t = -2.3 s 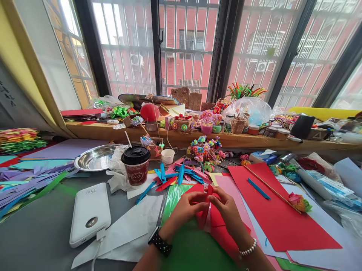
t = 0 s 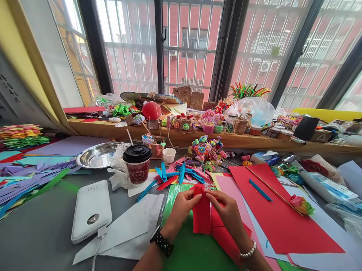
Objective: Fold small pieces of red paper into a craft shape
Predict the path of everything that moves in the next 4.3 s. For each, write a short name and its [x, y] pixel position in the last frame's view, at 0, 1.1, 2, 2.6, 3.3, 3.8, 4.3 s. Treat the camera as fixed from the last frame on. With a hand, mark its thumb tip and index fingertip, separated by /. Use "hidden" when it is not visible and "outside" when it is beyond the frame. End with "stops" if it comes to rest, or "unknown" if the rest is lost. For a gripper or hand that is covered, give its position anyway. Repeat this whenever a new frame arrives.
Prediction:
small red paper piece: [201, 211] [203, 218] [198, 218] [196, 221] [201, 183] [196, 186] [196, 185]
right hand: [210, 195]/[204, 192] [210, 195]/[206, 198] [208, 196]/[210, 207] [205, 201]/[210, 212] [214, 191]/[213, 196] [204, 197]/[201, 203] [208, 193]/[206, 203]

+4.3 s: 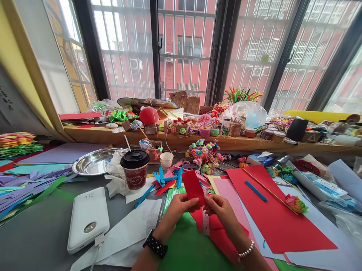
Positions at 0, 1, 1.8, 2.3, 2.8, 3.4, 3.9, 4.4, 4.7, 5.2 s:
small red paper piece: [194, 189] [201, 189] [201, 190] [199, 187] [200, 188] [197, 192] [196, 192] [192, 189] [192, 191] [196, 194]
left hand: [199, 198]/[199, 199] [199, 197]/[194, 185] [204, 207]/[197, 190] [203, 203]/[193, 188] [206, 206]/[199, 191] [207, 210]/[201, 196] [205, 207]/[200, 196] [200, 199]/[196, 193] [201, 200]/[197, 194] [204, 206]/[200, 195]
right hand: [206, 197]/[205, 207] [204, 203]/[201, 204] [204, 201]/[203, 203] [205, 198]/[204, 196] [206, 199]/[205, 208] [204, 200]/[207, 209] [204, 199]/[206, 209] [201, 204]/[202, 212] [202, 204]/[201, 213] [207, 202]/[207, 215]

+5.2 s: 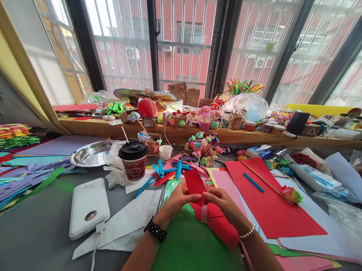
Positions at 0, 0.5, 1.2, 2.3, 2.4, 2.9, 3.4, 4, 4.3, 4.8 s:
small red paper piece: [195, 184] [202, 197] [202, 203] [198, 204] [197, 204] [197, 202] [199, 200] [200, 208] [201, 210] [200, 211]
left hand: [202, 196]/[199, 186] [207, 212]/[207, 194] [199, 187]/[200, 197] [196, 183]/[195, 194] [195, 183]/[196, 191] [197, 184]/[198, 193] [200, 188]/[196, 179] [204, 195]/[197, 182] [205, 194]/[197, 182] [205, 198]/[198, 184]
right hand: [206, 192]/[205, 204] [209, 187]/[205, 183] [207, 191]/[201, 186] [206, 195]/[196, 186] [206, 194]/[196, 186] [204, 189]/[201, 194] [205, 188]/[202, 193] [205, 190]/[201, 194] [205, 190]/[202, 195] [204, 191]/[203, 199]

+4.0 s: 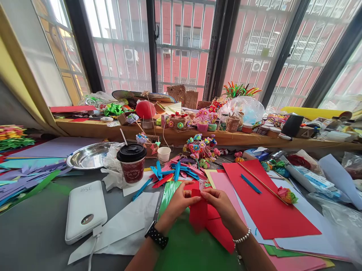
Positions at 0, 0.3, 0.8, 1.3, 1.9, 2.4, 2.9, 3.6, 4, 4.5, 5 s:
small red paper piece: [198, 209] [199, 212] [198, 212] [192, 210] [192, 207] [191, 206] [191, 207] [201, 176] [197, 180] [194, 180] [198, 183]
left hand: [202, 196]/[195, 184] [203, 196]/[195, 184] [203, 200]/[196, 185] [201, 197]/[195, 184] [198, 195]/[192, 183] [199, 197]/[194, 185] [199, 201]/[197, 187] [194, 185]/[190, 179] [196, 186]/[198, 189] [192, 185]/[193, 189] [197, 188]/[191, 180]
right hand: [203, 192]/[199, 195] [203, 192]/[200, 196] [202, 192]/[201, 200] [200, 193]/[203, 202] [200, 193]/[204, 203] [200, 193]/[204, 203] [200, 195]/[205, 205] [209, 184]/[210, 188] [201, 192]/[196, 192] [208, 188]/[203, 181] [204, 197]/[199, 194]

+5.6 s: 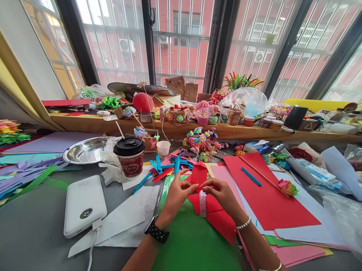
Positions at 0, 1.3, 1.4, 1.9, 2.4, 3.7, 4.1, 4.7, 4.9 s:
small red paper piece: [199, 177] [197, 174] [196, 176] [200, 176] [199, 177] [189, 178] [191, 181] [197, 187] [197, 187]
left hand: [198, 183]/[190, 171] [203, 188]/[195, 174] [203, 189]/[194, 174] [203, 191]/[195, 176] [204, 191]/[197, 176] unknown
right hand: [203, 187]/[201, 189] [204, 183]/[207, 178] [203, 183]/[207, 176] [205, 181]/[209, 178] [205, 182]/[209, 180] [200, 189]/[200, 194] [203, 185]/[201, 190] [206, 184]/[203, 185] [207, 184]/[203, 182]

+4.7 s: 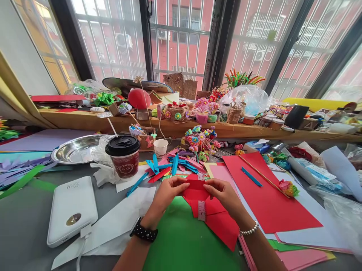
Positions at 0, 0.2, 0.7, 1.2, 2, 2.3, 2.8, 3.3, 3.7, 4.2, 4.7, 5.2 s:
left hand: [191, 184]/[188, 183] [191, 185]/[189, 181] [190, 184]/[189, 182] [190, 184]/[193, 180] [192, 184]/[193, 184] [195, 186]/[196, 186] [195, 186]/[195, 188] [196, 188]/[196, 191] [196, 186]/[196, 190] [192, 183]/[192, 184] [193, 185]/[194, 187] [196, 186]/[196, 190]

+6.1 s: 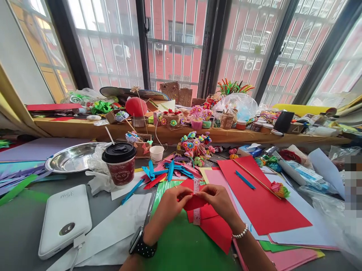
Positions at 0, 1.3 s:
small red paper piece: [195, 202] [185, 188]
left hand: [191, 195]/[195, 196] [191, 188]/[192, 186]

